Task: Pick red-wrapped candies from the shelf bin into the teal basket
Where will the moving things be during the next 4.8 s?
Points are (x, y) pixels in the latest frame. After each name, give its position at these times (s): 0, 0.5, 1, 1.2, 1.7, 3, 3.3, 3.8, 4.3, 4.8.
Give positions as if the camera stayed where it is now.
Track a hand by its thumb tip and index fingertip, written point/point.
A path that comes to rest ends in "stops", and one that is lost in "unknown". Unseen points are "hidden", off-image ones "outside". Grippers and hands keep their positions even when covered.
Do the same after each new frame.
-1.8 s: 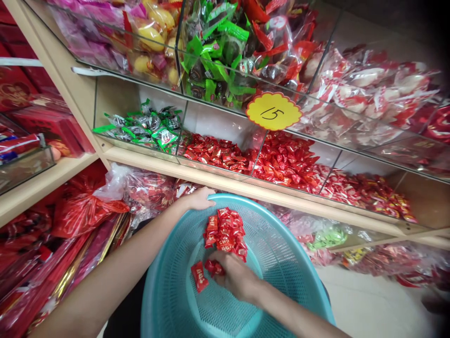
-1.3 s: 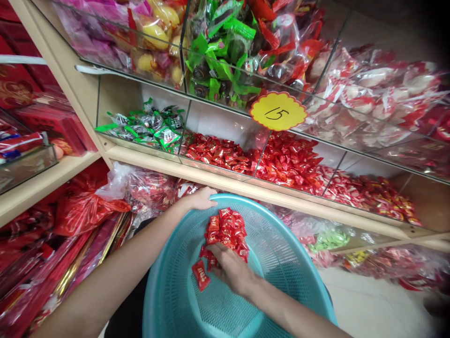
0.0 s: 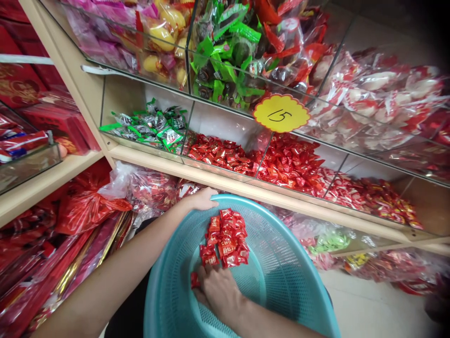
teal plastic basket: (239, 278) (240, 277) (239, 277) (236, 275) (233, 258) (233, 251) (234, 252) (236, 268) (238, 270) (238, 271)
single red-wrapped candy: (195, 280) (200, 277) (205, 261) stops
handful of red-wrapped candies: hidden hidden hidden hidden hidden (304, 159) (312, 164) (278, 197) (212, 240) (210, 243)
right hand: (197, 289)/(200, 279) (210, 276)/(209, 275) (215, 270)/(211, 263) (207, 292)/(209, 282) (293, 163)/(292, 158) (304, 144)/(303, 142) (317, 142)/(320, 142) (285, 187)/(279, 182) (204, 238)/(198, 236) (206, 241)/(198, 234)

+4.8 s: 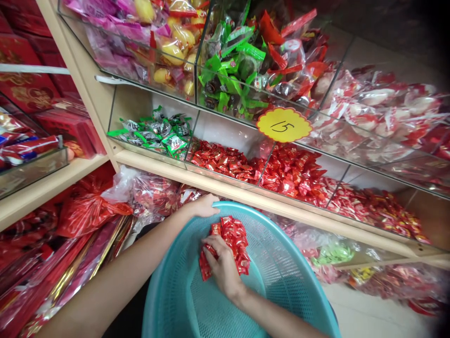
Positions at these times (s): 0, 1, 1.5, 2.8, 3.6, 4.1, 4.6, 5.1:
teal plastic basket: (239, 282) (238, 282) (238, 281) (237, 279) (236, 278) (234, 271) (233, 267) (232, 263)
right hand: (207, 249)/(199, 241) (210, 250)/(204, 245) (213, 254)/(204, 250) (199, 275)/(193, 279) (199, 244)/(197, 233) (282, 196)/(279, 185) (284, 178)/(292, 185) (266, 178)/(270, 177)

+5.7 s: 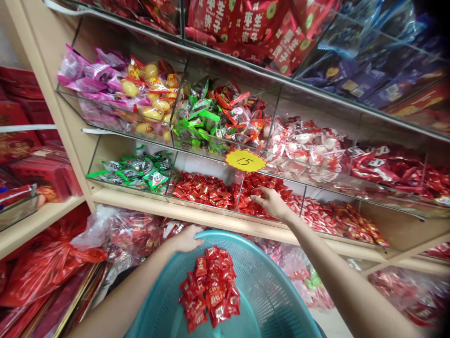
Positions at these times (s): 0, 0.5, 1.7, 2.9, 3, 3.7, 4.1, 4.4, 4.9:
teal plastic basket: (221, 299) (222, 294) (222, 301) (227, 320) (227, 321) (227, 325) stops
handful of red-wrapped candies: hidden (247, 198) (249, 199) (202, 278) (202, 279) (200, 282) stops
right hand: (251, 195)/(253, 195) (245, 201)/(243, 201) (244, 201)/(245, 198) (205, 290)/(201, 290) (203, 290)/(199, 289) (202, 297)/(193, 283) unknown

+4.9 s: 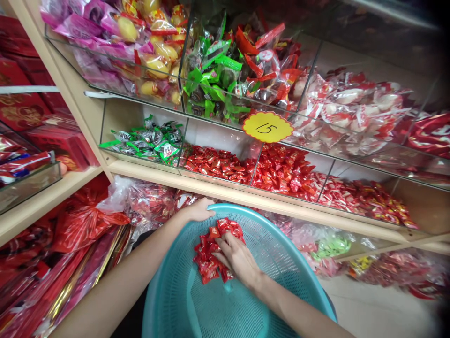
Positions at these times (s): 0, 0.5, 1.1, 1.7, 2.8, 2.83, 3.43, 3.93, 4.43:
teal plastic basket: (237, 282) (237, 282) (233, 275) (233, 269) (233, 265) (232, 264) (233, 252) (231, 253) (234, 259)
right hand: (216, 253)/(215, 243) (216, 251)/(220, 250) (221, 246)/(227, 229) (295, 171)/(305, 170) (281, 185)/(284, 179) (281, 185)/(284, 179) (293, 157)/(294, 152) (288, 144)/(287, 145) (290, 142)/(289, 146)

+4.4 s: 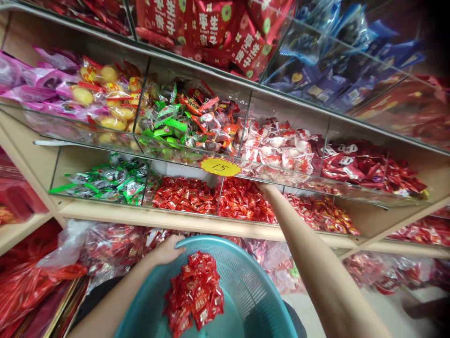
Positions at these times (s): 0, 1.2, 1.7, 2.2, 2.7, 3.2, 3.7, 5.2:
teal plastic basket: (207, 300) (201, 317) (201, 318) (200, 317) (205, 306) (206, 301) (205, 301) (201, 317)
handful of red-wrapped candies: hidden hidden hidden hidden hidden hidden (270, 203) (228, 278)
right hand: (250, 172)/(250, 176) (228, 286)/(224, 268) (228, 295)/(222, 271) (230, 276)/(224, 265) (247, 239)/(246, 235) (265, 212)/(262, 204) (269, 203)/(266, 197) (225, 271)/(228, 279)

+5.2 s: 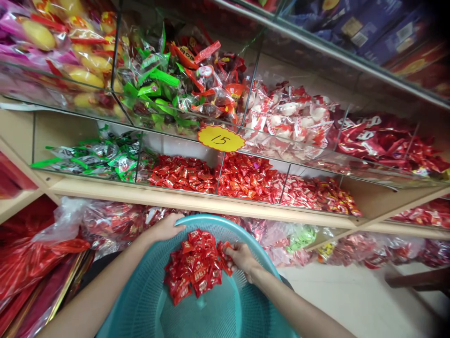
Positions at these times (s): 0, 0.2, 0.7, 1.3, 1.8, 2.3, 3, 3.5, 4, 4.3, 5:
teal plastic basket: (199, 287) (199, 288) (199, 291) (199, 289) (203, 280) (203, 273) (203, 274) (203, 274) (203, 275) (203, 277) (199, 288)
handful of red-wrapped candies: hidden hidden hidden hidden hidden (255, 171) (259, 171) (256, 167) (253, 170) (255, 168) (252, 219)
right hand: (223, 247)/(226, 254) (219, 249)/(224, 254) (224, 246)/(227, 250) (228, 249)/(226, 250) (251, 198)/(250, 201) (260, 177)/(248, 173) (251, 180)/(255, 179) (248, 173)/(254, 174) (243, 177)/(250, 173) (246, 176)/(251, 174) (246, 224)/(249, 214)

